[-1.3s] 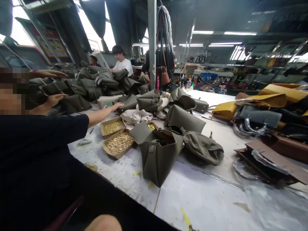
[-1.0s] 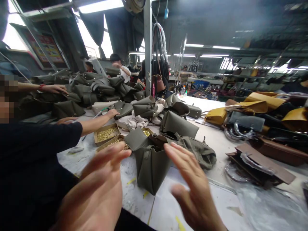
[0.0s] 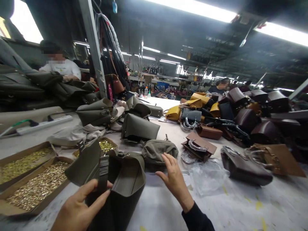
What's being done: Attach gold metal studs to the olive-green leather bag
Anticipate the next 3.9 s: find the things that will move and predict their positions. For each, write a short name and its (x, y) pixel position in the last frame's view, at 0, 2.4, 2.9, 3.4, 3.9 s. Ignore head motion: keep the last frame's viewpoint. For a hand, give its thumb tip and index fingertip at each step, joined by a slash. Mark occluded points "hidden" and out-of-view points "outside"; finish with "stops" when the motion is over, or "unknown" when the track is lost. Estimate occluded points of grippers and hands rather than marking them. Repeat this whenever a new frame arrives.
olive-green leather bag: (116, 186) (89, 216) (102, 213) (113, 212) (113, 219)
olive-green zippered pouch: (158, 151) (141, 189) (137, 179) (127, 176) (114, 181)
left hand: (107, 194)/(106, 188) outside unknown
right hand: (159, 170)/(160, 156) (129, 185)/(124, 176) (136, 162)/(137, 162) (125, 164)/(128, 165) (133, 187)/(126, 173)

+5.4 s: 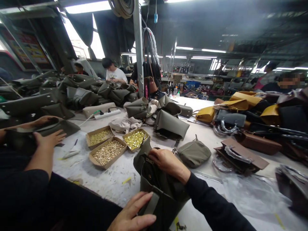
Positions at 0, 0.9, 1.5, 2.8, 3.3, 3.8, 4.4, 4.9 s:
olive-green leather bag: (161, 196) (164, 201) (161, 201) (145, 175) (137, 174) (136, 176) (150, 183) (153, 182)
small gold metal stud: hidden hidden hidden hidden hidden (141, 134) (159, 176) (162, 176)
left hand: outside/(152, 217) (157, 178)/(157, 181) (158, 169)/(162, 164) (40, 129)/(53, 133) (43, 129)/(62, 130) (145, 180)/(149, 177) (156, 176)/(160, 177) (159, 178)/(164, 179)
right hand: (148, 158)/(149, 158) (162, 166)/(160, 169) (165, 164)/(162, 164) (140, 143)/(142, 142) (140, 143)/(142, 142) (137, 132)/(140, 135) (161, 183)/(161, 183) (163, 179)/(163, 181)

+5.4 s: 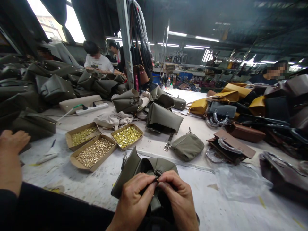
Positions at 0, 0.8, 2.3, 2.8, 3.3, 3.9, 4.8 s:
olive-green leather bag: (147, 187) (151, 193) hidden hidden (140, 188) (150, 198) (149, 206)
left hand: (154, 182)/(159, 183) (148, 189)/(159, 193) unknown
right hand: (158, 182)/(159, 185) (162, 195)/(158, 197) unknown

